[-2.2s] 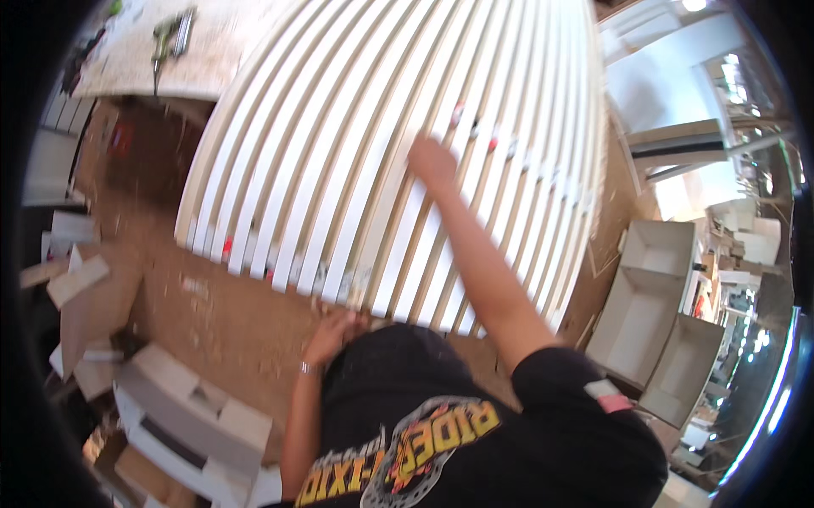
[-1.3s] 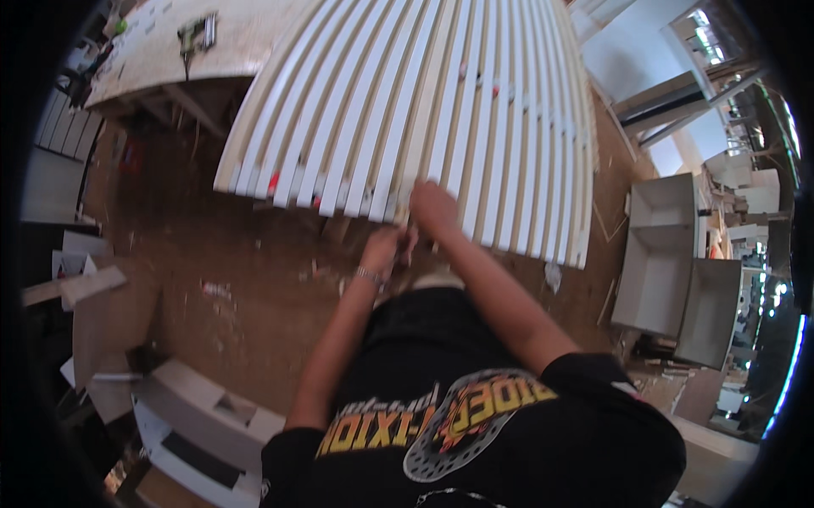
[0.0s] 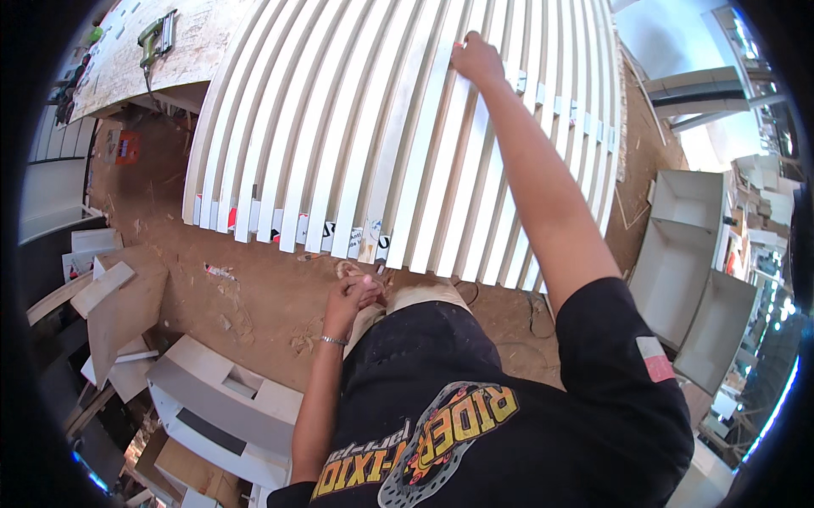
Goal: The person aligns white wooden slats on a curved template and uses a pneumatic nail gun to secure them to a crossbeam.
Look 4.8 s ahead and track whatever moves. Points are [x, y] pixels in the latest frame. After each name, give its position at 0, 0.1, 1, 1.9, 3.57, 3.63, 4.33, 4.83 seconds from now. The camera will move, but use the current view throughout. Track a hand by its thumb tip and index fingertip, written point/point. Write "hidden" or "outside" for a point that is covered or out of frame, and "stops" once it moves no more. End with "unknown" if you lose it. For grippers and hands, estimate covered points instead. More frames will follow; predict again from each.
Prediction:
left hand: [367, 277]/[370, 282] [355, 288]/[359, 291] [329, 282]/[336, 284] [357, 267]/[364, 271] [404, 254]/[414, 256] [404, 253]/[414, 255] [414, 256]/[415, 258] [414, 256]/[416, 256]
right hand: [457, 48]/[469, 42] [451, 42]/[461, 39] [450, 58]/[456, 55] [441, 112]/[445, 109] [415, 222]/[421, 226] [415, 224]/[421, 229] [430, 202]/[429, 198] [426, 223]/[422, 220]

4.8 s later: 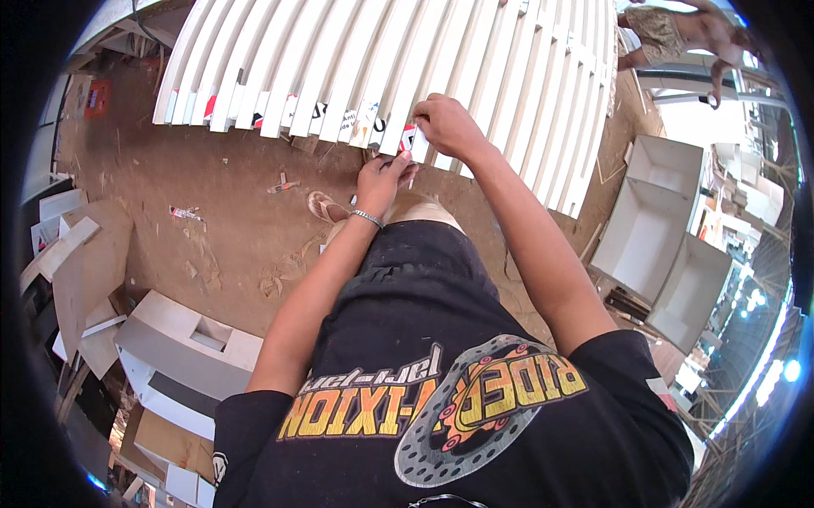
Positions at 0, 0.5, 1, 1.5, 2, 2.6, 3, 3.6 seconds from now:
left hand: [407, 154]/[406, 159] [405, 151]/[406, 158] [402, 155]/[403, 165] [400, 154]/[402, 163] [416, 184]/[408, 183] [417, 175]/[408, 194] [442, 90]/[425, 72] [424, 101]/[408, 82]
right hand: [421, 119]/[417, 118] [417, 130]/[413, 129] [420, 127]/[418, 122] [414, 133]/[411, 130] [500, 30]/[499, 28] outside outside outside

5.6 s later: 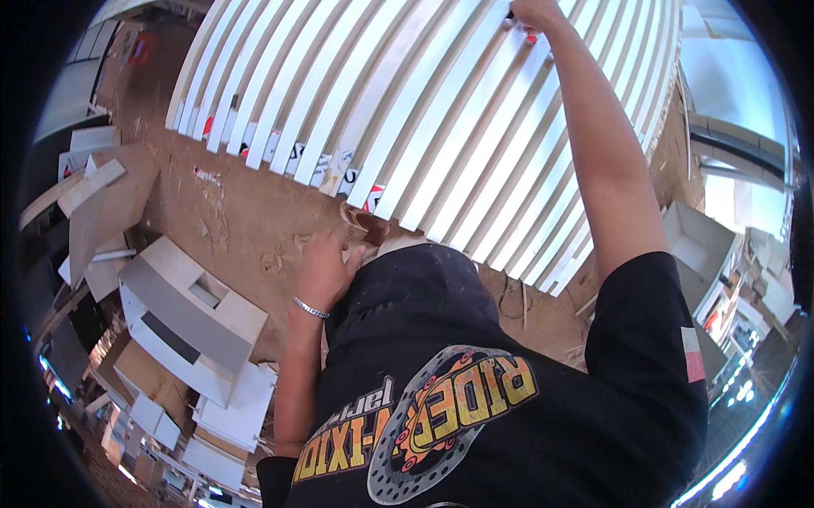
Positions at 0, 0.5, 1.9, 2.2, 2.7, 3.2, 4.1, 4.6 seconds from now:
small spacer block with black patch: [511, 17] hidden [425, 164] [423, 167] [420, 172] [419, 175] [406, 195] [406, 197]
left hand: [360, 252]/[347, 236] [343, 251]/[330, 239] [390, 223]/[393, 222] [400, 198]/[406, 198] [398, 194]/[398, 195] stops
right hand: [519, 18]/[525, 20] [514, 10]/[522, 16] [439, 141]/[441, 141] [454, 136]/[452, 130] [446, 153]/[441, 139] [427, 172]/[432, 147] [409, 194]/[420, 159] [413, 194]/[427, 161]

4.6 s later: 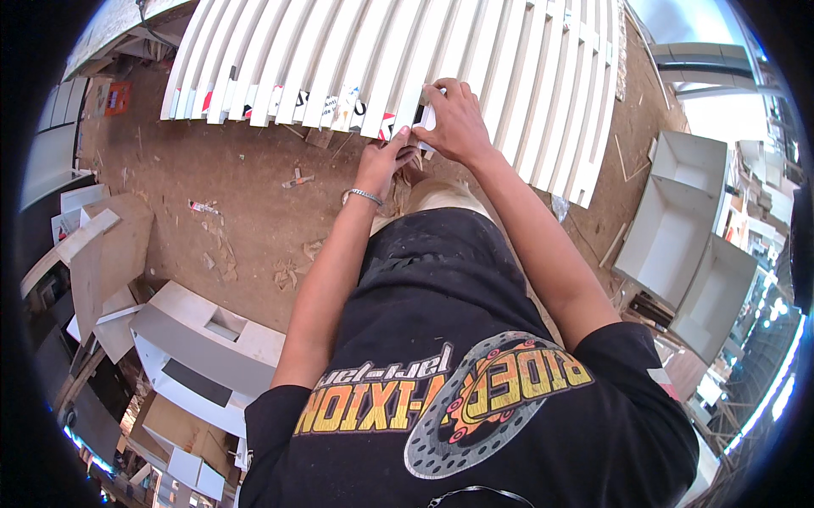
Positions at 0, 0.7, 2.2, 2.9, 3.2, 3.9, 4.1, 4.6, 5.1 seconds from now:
small spacer block with black patch: [418, 114] [423, 103] [419, 126] [414, 131] stops
small spacer block with red patch: outside outside outside hidden hidden [459, 82] [452, 106] [444, 138] [442, 142]
left hand: [406, 129]/[407, 132] [405, 128]/[403, 133] [411, 129]/[411, 133] [379, 147]/[383, 157] [374, 149]/[377, 156] [426, 163]/[426, 165] [438, 156]/[437, 157] [442, 146]/[436, 150] [434, 148]/[432, 150]
right hand: [422, 124]/[428, 90] [422, 113]/[427, 89] [418, 142]/[421, 119] outside outside [463, 53]/[464, 58] [460, 75]/[460, 80] [450, 108]/[451, 107] [452, 121]/[449, 118]

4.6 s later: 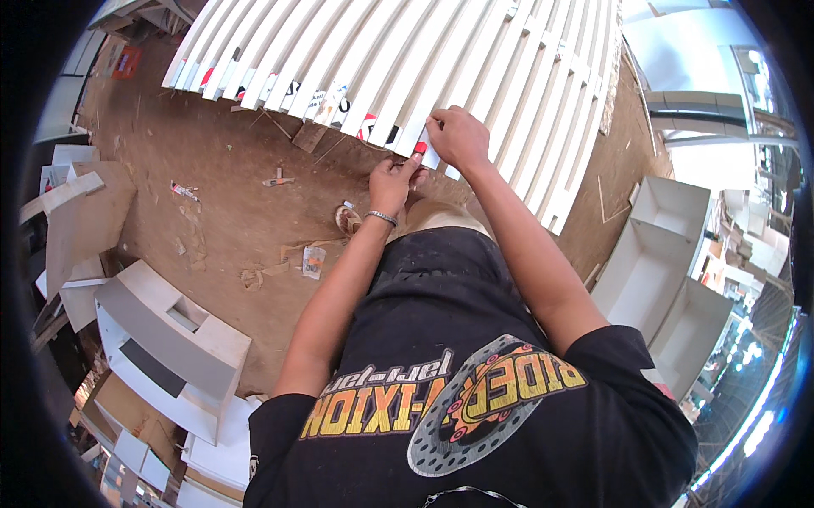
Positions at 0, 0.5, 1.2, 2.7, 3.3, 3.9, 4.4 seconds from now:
small white spacer block: [511, 10] [511, 10] [511, 10] hidden [468, 95] [449, 144] [446, 156]
left hand: [419, 156]/[414, 160] [411, 157]/[410, 160] [395, 174]/[394, 175] [348, 180]/[352, 181] [379, 161]/[388, 165] [430, 167]/[428, 174] [447, 167]/[444, 171]
right hand: [432, 119]/[434, 120] [432, 131]/[430, 129] [517, 38]/[523, 39] [496, 32]/[497, 30] [473, 89]/[472, 90] [451, 129]/[456, 133] [451, 142]/[454, 138]

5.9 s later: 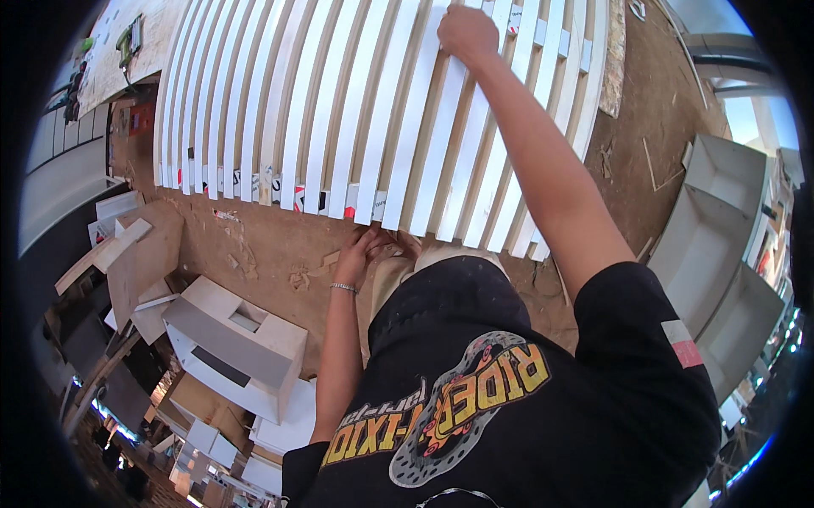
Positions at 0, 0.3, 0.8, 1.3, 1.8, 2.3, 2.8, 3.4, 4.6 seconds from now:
small white spacer block: [488, 12] [488, 12] [488, 12] [488, 12] [488, 12] [488, 12] [488, 12] [487, 13] [464, 145]
left hand: [374, 231]/[377, 226] [390, 224]/[397, 218] [428, 212]/[428, 211] [426, 211]/[426, 209] [419, 212]/[421, 210] [412, 212]/[416, 210] [413, 210]/[415, 207] [345, 275]/[349, 272] [339, 239]/[343, 239]
right hand: [449, 25]/[452, 25] [434, 92]/[435, 96] [423, 156]/[432, 160] [418, 175]/[426, 175] [420, 172]/[426, 164] [418, 180]/[424, 173] [416, 185]/[425, 172] outside [467, 110]/[475, 111]

